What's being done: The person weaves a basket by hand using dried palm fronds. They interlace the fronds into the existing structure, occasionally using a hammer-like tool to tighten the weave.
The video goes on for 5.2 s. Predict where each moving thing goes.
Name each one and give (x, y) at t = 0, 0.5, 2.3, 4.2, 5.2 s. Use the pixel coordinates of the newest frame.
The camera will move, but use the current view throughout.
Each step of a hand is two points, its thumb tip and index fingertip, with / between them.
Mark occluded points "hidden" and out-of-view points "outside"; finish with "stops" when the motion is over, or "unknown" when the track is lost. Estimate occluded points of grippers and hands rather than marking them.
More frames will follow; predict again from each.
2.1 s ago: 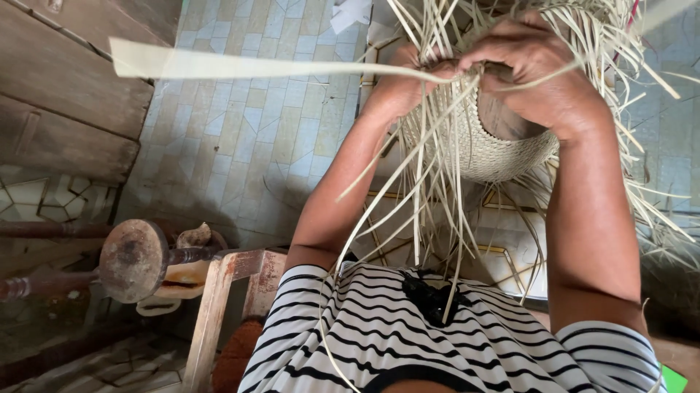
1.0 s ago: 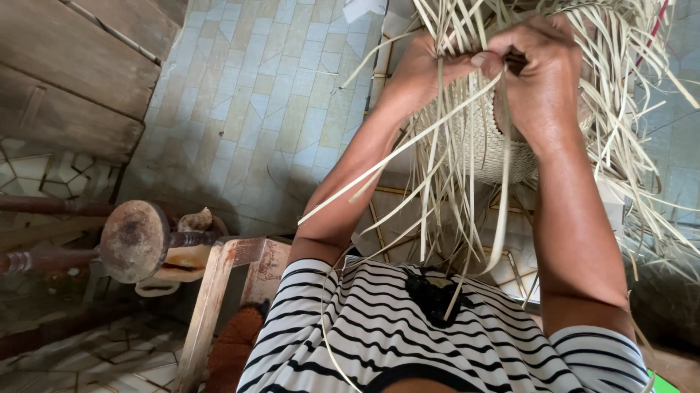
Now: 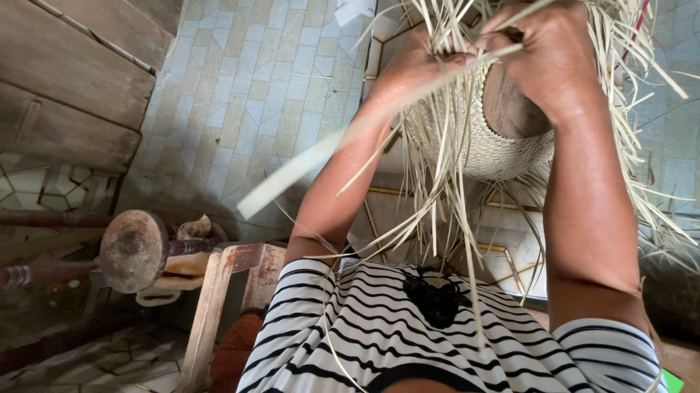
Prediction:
partly woven palm basket on a wooden form: (505, 107) (507, 105) (504, 107) (523, 108) (512, 117)
left hand: (480, 64)/(456, 47) (475, 60)/(476, 51) (482, 63)/(486, 59) (494, 53)/(499, 49) (442, 37)/(459, 35)
right hand: (485, 35)/(476, 44) (489, 31)/(474, 29) unknown

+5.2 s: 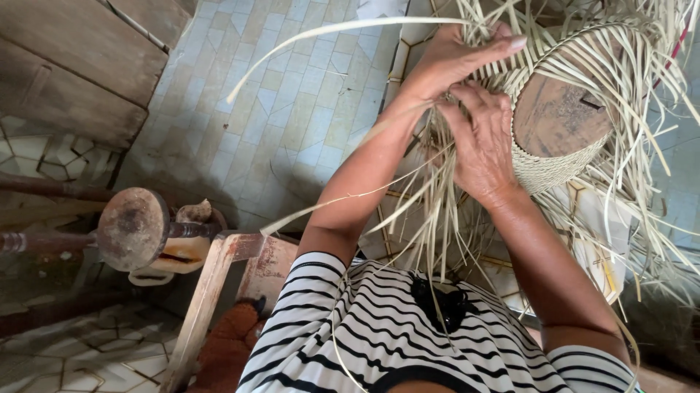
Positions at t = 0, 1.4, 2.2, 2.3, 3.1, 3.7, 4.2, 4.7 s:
partly woven palm basket on a wooden form: (541, 115) (540, 84) (546, 91) (543, 90) (562, 114) (559, 104) (550, 93) (561, 100)
left hand: (478, 28)/(496, 27) (497, 123)/(480, 102) (497, 148)/(493, 125) (488, 149)/(485, 131) (505, 163)/(507, 150) (492, 160)/(491, 126) (498, 151)/(493, 128) (472, 107)/(459, 82)
right hand: (467, 130)/(439, 101) (497, 250)/(494, 216) (605, 72)/(592, 71) (605, 69)/(592, 71) (683, 354)/(609, 385) outside unknown

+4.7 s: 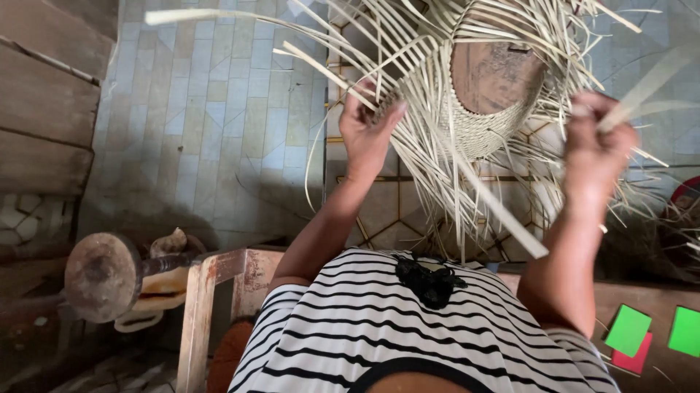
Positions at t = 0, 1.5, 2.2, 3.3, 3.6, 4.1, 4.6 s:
partly woven palm basket on a wooden form: (479, 87) (492, 97) (485, 93) (479, 100) (480, 100) (488, 98) (480, 102)
left hand: (400, 110)/(380, 88) outside (281, 118)/(277, 119) (384, 91)/(387, 101) (385, 103)/(390, 109) (430, 138)/(418, 120) (357, 114)/(358, 135)
right hand: (581, 113)/(580, 101) (556, 70)/(542, 72) (542, 65)/(531, 66) (425, 173)/(397, 164) (424, 189)/(411, 177) (658, 256)/(653, 232) (630, 121)/(611, 102)

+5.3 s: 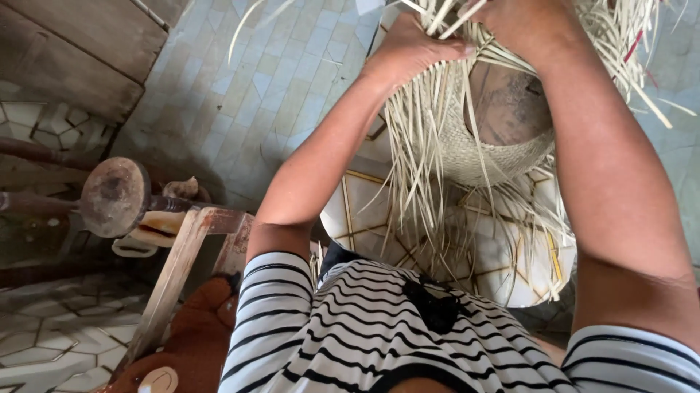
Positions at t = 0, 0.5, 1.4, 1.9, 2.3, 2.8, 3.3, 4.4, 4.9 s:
partly woven palm basket on a wooden form: (498, 107) (493, 109) (490, 104) (491, 101) (481, 104) (478, 98) (514, 93) (490, 99) (499, 95)
left hand: (478, 56)/(466, 41) (463, 21)/(458, 26) (401, 98)/(396, 101) (436, 136)/(426, 123) (446, 141)/(437, 128) (433, 135)/(422, 108) (491, 39)/outside (482, 26)/(489, 26) unknown
right hand: (471, 4)/(481, 14) outside (426, 161)/(420, 170) (503, 197)/(504, 216) outside unknown

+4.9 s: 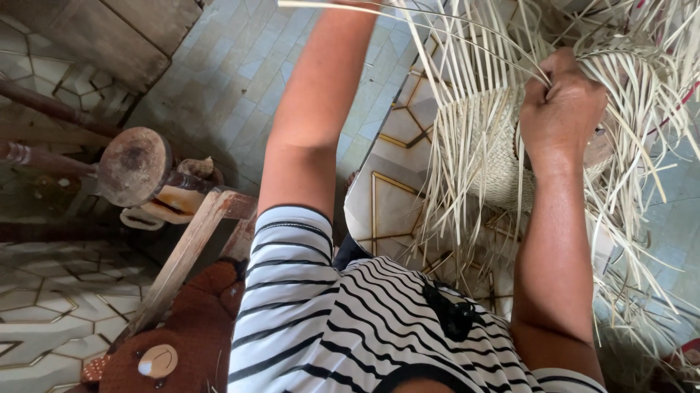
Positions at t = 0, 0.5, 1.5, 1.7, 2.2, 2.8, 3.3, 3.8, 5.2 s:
partly woven palm basket on a wooden form: (523, 131) (513, 141) (521, 136) (524, 136) (519, 135) (511, 151) (508, 153) (504, 152) (502, 149)
right hand: (545, 78)/(538, 75) (530, 54)/(533, 68) (594, 165)/(602, 156) (583, 141)/(591, 130) (586, 126)/(579, 130) (598, 162)/(591, 167) (470, 228)/(479, 216) (573, 252)/(567, 234) (562, 251)/(578, 226)

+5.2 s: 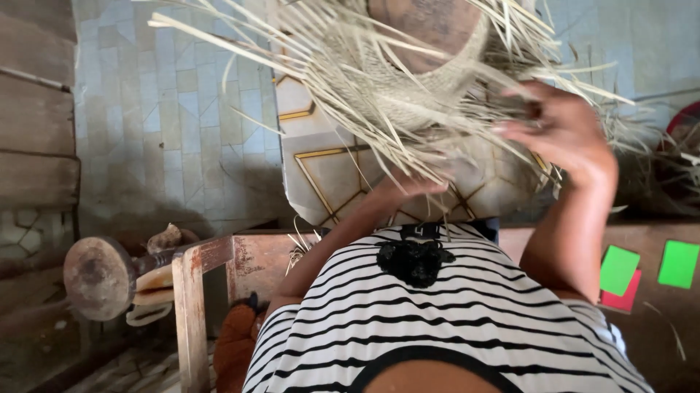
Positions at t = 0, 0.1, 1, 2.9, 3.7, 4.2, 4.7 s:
partly woven palm basket on a wooden form: (407, 55) (410, 45) (410, 45) (394, 31) (387, 37) stops
left hand: (452, 173)/(450, 180) (421, 210)/(428, 188) (260, 160)/(273, 163) (311, 71)/(295, 63) (252, 65)/(264, 63) (246, 68)/(281, 57) (253, 67)/(292, 68)
right hand: (500, 127)/(504, 93) (573, 110)/(565, 93) (407, 156)/(386, 158) outside (384, 374)/(412, 371) (300, 135)/(323, 110) (307, 132)/(304, 116)

